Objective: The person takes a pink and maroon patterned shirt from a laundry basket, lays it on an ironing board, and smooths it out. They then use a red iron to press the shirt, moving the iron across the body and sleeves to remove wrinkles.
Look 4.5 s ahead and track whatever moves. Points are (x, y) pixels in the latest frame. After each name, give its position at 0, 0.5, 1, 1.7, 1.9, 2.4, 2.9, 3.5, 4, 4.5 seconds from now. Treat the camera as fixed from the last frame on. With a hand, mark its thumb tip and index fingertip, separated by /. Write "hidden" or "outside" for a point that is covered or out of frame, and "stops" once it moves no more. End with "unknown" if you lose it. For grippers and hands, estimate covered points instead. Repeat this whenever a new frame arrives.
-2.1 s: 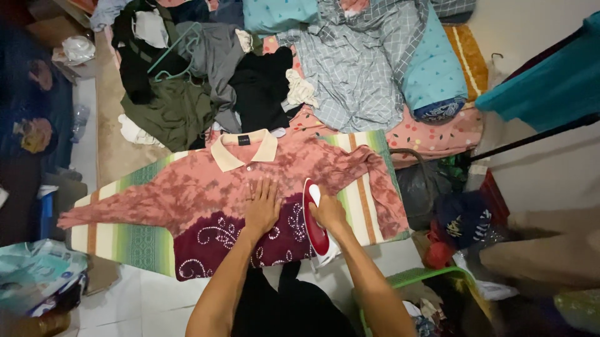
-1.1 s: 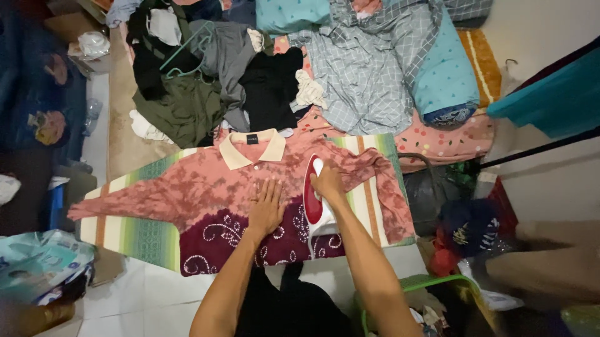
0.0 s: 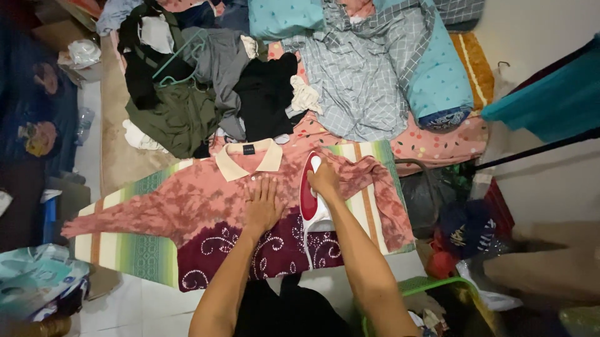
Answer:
red and white iron: (313, 191) (312, 199) (309, 207) (303, 200) (304, 209) (300, 202) (297, 194) (294, 194) (298, 198) (315, 193)
left hand: (286, 201)/(275, 180) (286, 201)/(275, 180) (284, 200)/(276, 181) (280, 201)/(274, 182) (279, 201)/(272, 181) (276, 198)/(270, 177) (271, 195)/(265, 171) (261, 194)/(262, 181) stops
right hand: (309, 171)/(323, 162) (305, 180)/(319, 167) (298, 190)/(311, 173) (291, 186)/(303, 171) (291, 196)/(300, 177) (283, 190)/(294, 178) (282, 181)/(290, 162) (279, 184)/(282, 165) (282, 185)/(287, 167) (304, 176)/(317, 162)

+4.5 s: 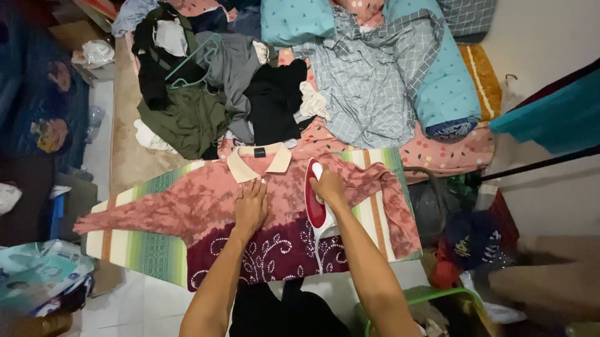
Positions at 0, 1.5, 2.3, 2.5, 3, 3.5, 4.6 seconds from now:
red and white iron: (319, 197) (324, 190) (319, 189) (317, 191) (314, 188) (309, 199) (303, 187)
left hand: (266, 198)/(266, 183) (298, 152)/(303, 144) (289, 140)/(289, 140) (290, 138)/(291, 136) (279, 184)/(278, 167) (271, 203)/(263, 185) (270, 205)/(260, 187)
right hand: (309, 179)/(322, 166) (315, 175)/(328, 161) (309, 175)/(317, 159) (306, 178)/(312, 163) (303, 173)/(311, 158) (295, 185)/(299, 168) (288, 172)/(297, 156)

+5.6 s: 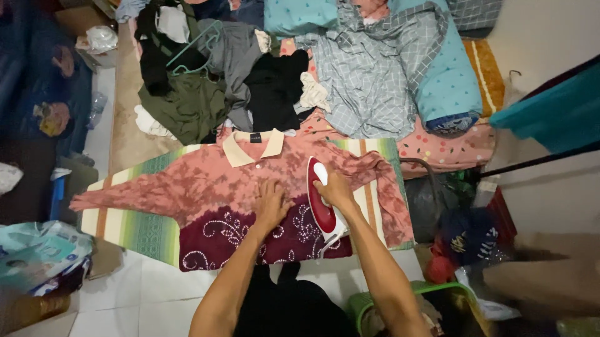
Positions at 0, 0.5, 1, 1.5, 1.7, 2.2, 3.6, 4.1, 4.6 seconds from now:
red and white iron: (322, 198) (304, 219) (300, 195) (305, 213) (309, 198) (295, 197) (308, 196) (316, 176) (317, 184)
left hand: (293, 204)/(285, 196) (277, 197)/(271, 192) (267, 205)/(260, 187) (265, 204)/(258, 186) (265, 204)/(256, 187) (270, 205)/(268, 187) (269, 200)/(264, 181) stops
right hand: (312, 184)/(323, 170) (292, 207)/(301, 190) (287, 183)/(298, 169) (292, 200)/(299, 182) (297, 186)/(306, 170) (279, 190)/(287, 177) (296, 178)/(308, 166) (308, 159)/(320, 149) (310, 164)/(324, 154)

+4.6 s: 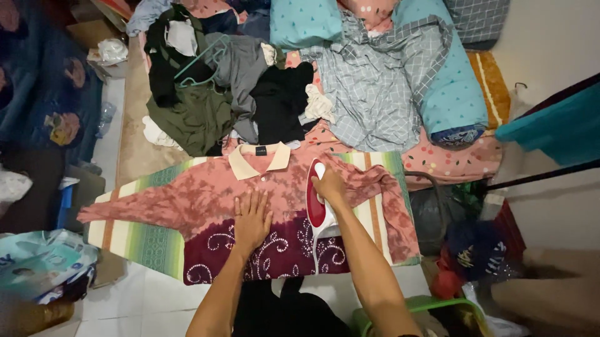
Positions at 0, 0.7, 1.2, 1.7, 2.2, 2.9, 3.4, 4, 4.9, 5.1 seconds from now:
red and white iron: (320, 197) (317, 214) (321, 199) (320, 185) (317, 183) (311, 176) (305, 179) (311, 180) (315, 247) (318, 239)
left hand: (271, 212)/(267, 192) (271, 213)/(266, 193) (272, 214)/(266, 193) (273, 214)/(266, 195) (273, 214)/(267, 194) (272, 213)/(266, 193) (273, 214)/(266, 192) (271, 213)/(266, 193) (280, 239)/(278, 218) (278, 244)/(273, 221)
right hand: (313, 176)/(328, 167) (308, 196)/(323, 184) (316, 178)/(331, 172) (315, 166)/(330, 157) (310, 165)/(322, 155) (302, 161)/(312, 149) (296, 161)/(307, 149) (302, 162)/(313, 150) (304, 230)/(316, 212) (310, 223)/(323, 213)

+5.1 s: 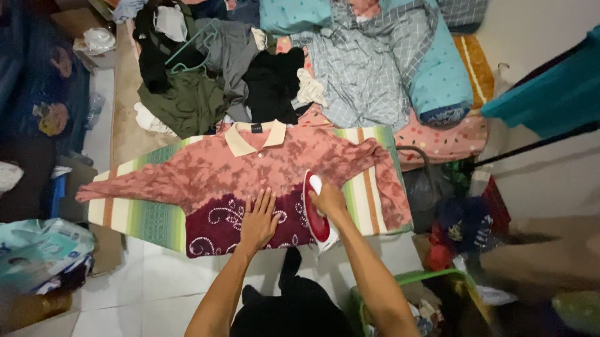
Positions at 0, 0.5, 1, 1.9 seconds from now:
red and white iron: (318, 210) (343, 223) (347, 231) (330, 233)
left hand: (280, 215)/(274, 194) (275, 225)/(266, 204) (273, 227)/(264, 206) (271, 235)/(262, 213)
right hand: (310, 195)/(322, 186) (336, 205)/(350, 194) (339, 214)/(351, 199) (325, 217)/(331, 200)

